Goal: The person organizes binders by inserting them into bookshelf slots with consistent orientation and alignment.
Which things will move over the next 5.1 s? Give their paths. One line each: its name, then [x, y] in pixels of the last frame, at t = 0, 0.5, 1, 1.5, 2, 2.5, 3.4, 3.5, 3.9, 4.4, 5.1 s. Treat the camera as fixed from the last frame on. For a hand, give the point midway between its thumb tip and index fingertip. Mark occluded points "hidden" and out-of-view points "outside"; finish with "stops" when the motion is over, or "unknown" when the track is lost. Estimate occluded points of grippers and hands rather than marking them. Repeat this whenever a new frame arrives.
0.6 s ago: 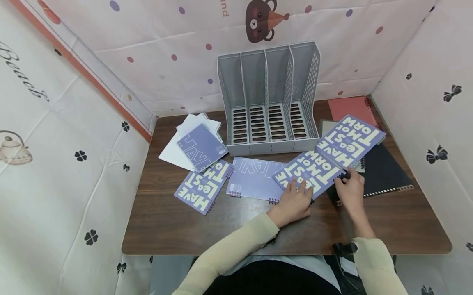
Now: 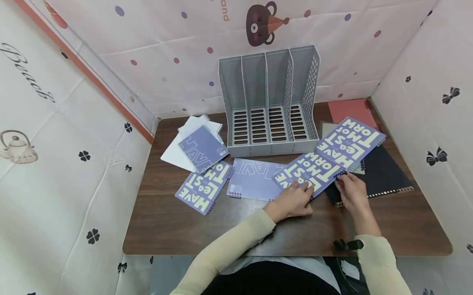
purple spiral notebook with bold lettering: [308, 175] [307, 173] [306, 171] [313, 174] [316, 167] [313, 157] [335, 112] [336, 110] [326, 102] [310, 102] [305, 102]
left hand: [315, 197] [313, 196] [311, 196] [285, 174] [226, 145] [231, 143] [231, 145] [231, 145] [230, 150] stops
right hand: [346, 174] [330, 174] [327, 175] [334, 176] [336, 169] [334, 158] [350, 120] [348, 118] [338, 108] [321, 106] [311, 107]

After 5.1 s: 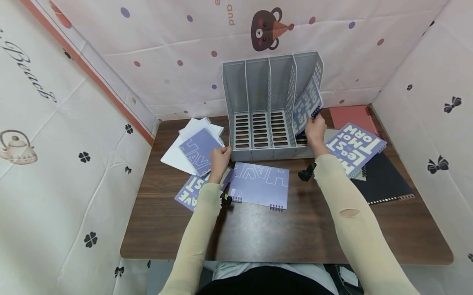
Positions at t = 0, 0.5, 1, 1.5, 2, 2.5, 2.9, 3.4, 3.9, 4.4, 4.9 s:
purple notebook with outline lettering and purple rings: [259, 185] [259, 185] [259, 185] [259, 185] [259, 185] [261, 186] [262, 186] [265, 180] [271, 181] [273, 178] [276, 176]
left hand: [229, 154] [228, 155] [231, 155] [244, 187] [243, 201] [242, 200] [243, 201] [249, 200] [254, 203] [260, 200] [233, 158]
right hand: [314, 112] [311, 120] [310, 134] [296, 176] [294, 191] [294, 191] [296, 193] [283, 194] [275, 189] [278, 190] [281, 189]

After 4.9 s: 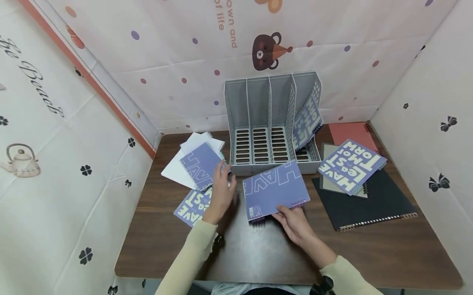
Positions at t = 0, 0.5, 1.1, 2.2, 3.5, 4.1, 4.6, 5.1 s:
purple notebook with outline lettering and purple rings: [276, 190] [284, 178] [301, 158] [321, 125] [308, 126] stops
purple notebook with bold lettering and purple rings: [196, 206] [196, 206] [196, 206] [196, 206] [196, 206] [196, 206] [196, 206] [210, 201]
left hand: [233, 171] [232, 156] [233, 157] [232, 156] [233, 156] [233, 156] [222, 178] [215, 215]
right hand: [281, 203] [291, 191] [307, 171] [325, 136] [304, 140] [311, 145] [275, 170] [252, 193]

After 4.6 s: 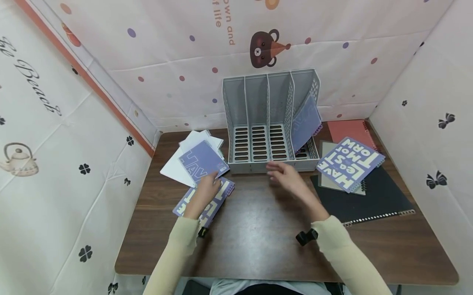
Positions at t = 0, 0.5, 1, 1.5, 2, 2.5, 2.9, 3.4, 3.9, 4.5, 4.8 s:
purple notebook with bold lettering and purple rings: [204, 202] [204, 199] [206, 199] [206, 201] [206, 203] [207, 205] [216, 205] [225, 205] [229, 206] [235, 203] [240, 201]
left hand: [220, 176] [213, 213] [214, 216] [213, 220] [211, 221] [211, 224] [219, 230] [228, 229] [233, 231] [240, 228] [244, 225]
right hand: [273, 168] [250, 191] [241, 196] [243, 196] [245, 197] [244, 199] [242, 202] [237, 206] [241, 205] [245, 204] [247, 203]

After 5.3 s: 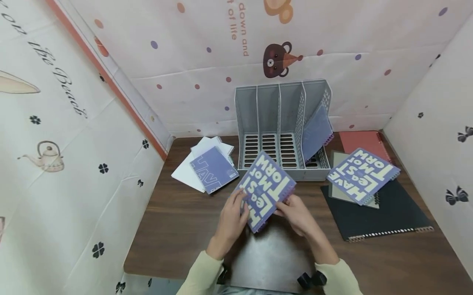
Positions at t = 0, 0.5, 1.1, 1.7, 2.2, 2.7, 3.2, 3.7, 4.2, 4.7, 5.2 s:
purple notebook with bold lettering and purple rings: [265, 190] [281, 178] [291, 167] [303, 149] [313, 137] [305, 134] [296, 134] stops
left hand: [247, 201] [237, 169] [240, 165] stops
right hand: [274, 198] [295, 187] [305, 180] [314, 166] [320, 151] [312, 146] [301, 145] [298, 145] [299, 141] [297, 140] [303, 145]

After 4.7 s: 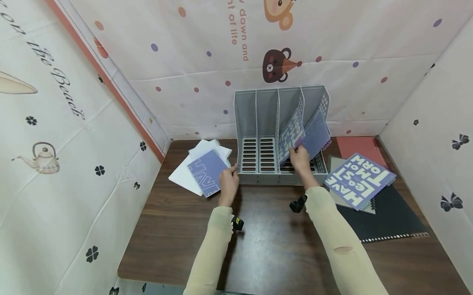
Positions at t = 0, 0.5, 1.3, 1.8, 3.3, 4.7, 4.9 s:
purple notebook with outline lettering and pale rings: [208, 172] [208, 172] [212, 172] [213, 178] [213, 198] [230, 190] [234, 184]
left hand: [238, 167] [238, 167] [230, 183] [225, 194] [225, 206] [243, 206] [244, 201]
right hand: [295, 144] [301, 149] [266, 195] [255, 201] [235, 197] [239, 192] [243, 188]

